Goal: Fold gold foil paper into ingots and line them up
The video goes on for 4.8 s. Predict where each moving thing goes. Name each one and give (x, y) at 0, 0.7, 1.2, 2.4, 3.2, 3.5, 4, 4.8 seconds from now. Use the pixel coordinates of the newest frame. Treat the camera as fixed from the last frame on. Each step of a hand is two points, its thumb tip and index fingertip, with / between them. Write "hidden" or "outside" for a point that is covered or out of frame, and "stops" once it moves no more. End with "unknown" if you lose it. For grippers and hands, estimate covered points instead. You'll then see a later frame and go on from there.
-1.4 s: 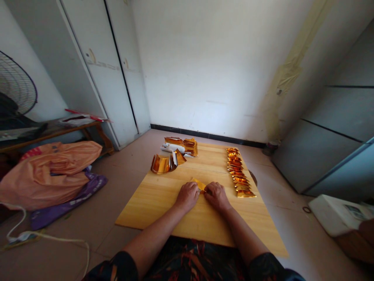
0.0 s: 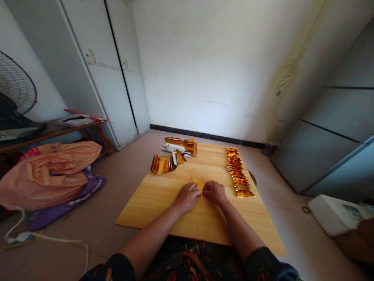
left hand: (195, 195)/(200, 196) (194, 189)/(195, 190) (192, 197)/(195, 198) (192, 199)/(196, 200) (192, 200)/(192, 203) (189, 201)/(192, 202) (190, 201)/(196, 200) (192, 201)/(195, 200)
right hand: (205, 192)/(204, 190) (200, 196)/(198, 199) (199, 199)/(196, 198) (199, 194)/(197, 196) (197, 191)/(197, 192) (197, 190)/(198, 191) (198, 191)/(198, 191) (202, 190)/(199, 190)

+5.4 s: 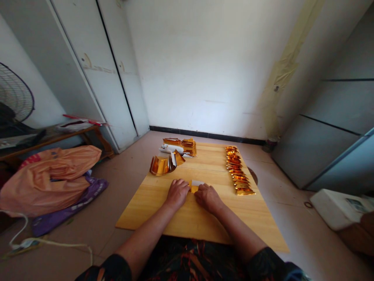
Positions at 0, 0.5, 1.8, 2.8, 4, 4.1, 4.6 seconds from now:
right hand: (197, 195)/(198, 199) (200, 192)/(201, 195) (203, 189)/(203, 192) (200, 188)/(202, 189) (198, 197)/(196, 200) (195, 201)/(193, 203) (194, 202)/(193, 197)

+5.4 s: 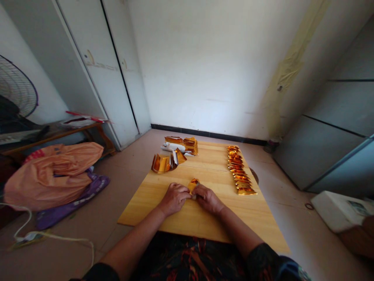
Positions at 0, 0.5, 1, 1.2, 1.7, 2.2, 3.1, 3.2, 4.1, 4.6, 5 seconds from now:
left hand: (184, 198)/(192, 199) (185, 198)/(190, 200) (186, 200)/(189, 201) (185, 201)/(190, 199) (185, 202)/(193, 198) (187, 203)/(192, 199) (187, 195)/(192, 198) (188, 194)/(193, 197) (187, 186)/(192, 186) (187, 185)/(188, 190) (185, 185)/(187, 181)
right hand: (196, 196)/(191, 197) (195, 194)/(194, 197) (196, 191)/(196, 194) (196, 191)/(196, 193) (195, 192)/(196, 193) (194, 196)/(194, 198) (197, 191)/(196, 193) (196, 191)/(194, 193) (193, 196)/(193, 198) (199, 192)/(201, 195) (199, 192)/(201, 196)

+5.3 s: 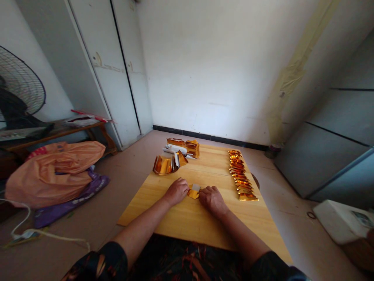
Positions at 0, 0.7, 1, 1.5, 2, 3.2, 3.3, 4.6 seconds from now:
left hand: (188, 190)/(188, 194) (185, 195)/(189, 194) (186, 193)/(190, 194) (189, 188)/(189, 192) (189, 189)/(189, 193) (189, 188)/(189, 192) (190, 187)/(190, 190) (191, 185)/(193, 186)
right hand: (200, 197)/(201, 199) (198, 197)/(200, 199) (201, 192)/(201, 196) (201, 191)/(201, 194) (201, 191)/(200, 193) (204, 191)/(201, 188) (205, 190)/(202, 188) (204, 190)/(203, 191)

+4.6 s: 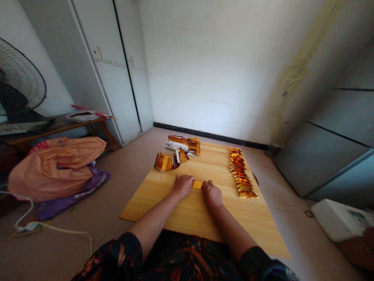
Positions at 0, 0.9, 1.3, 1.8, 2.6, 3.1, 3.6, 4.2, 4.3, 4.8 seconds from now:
left hand: (192, 181)/(194, 182) (193, 185)/(194, 188) (193, 186)/(194, 184) (193, 186)/(194, 184) (196, 186)/(201, 187) (198, 188)/(200, 189) (198, 186)/(198, 188) (194, 182)/(196, 185) stops
right hand: (205, 187)/(204, 188) (204, 184)/(202, 186) (196, 186)/(202, 183) (204, 188)/(204, 185) (211, 187)/(206, 186) (213, 186)/(207, 186) (208, 187)/(206, 186) stops

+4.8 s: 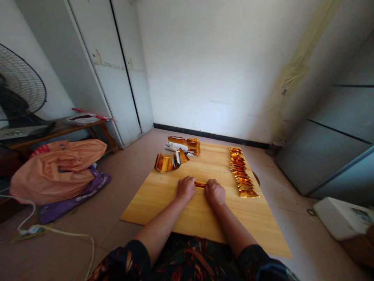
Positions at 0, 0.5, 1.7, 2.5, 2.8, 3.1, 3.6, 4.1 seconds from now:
left hand: (192, 183)/(195, 184) (194, 184)/(196, 184) (197, 184)/(195, 170) stops

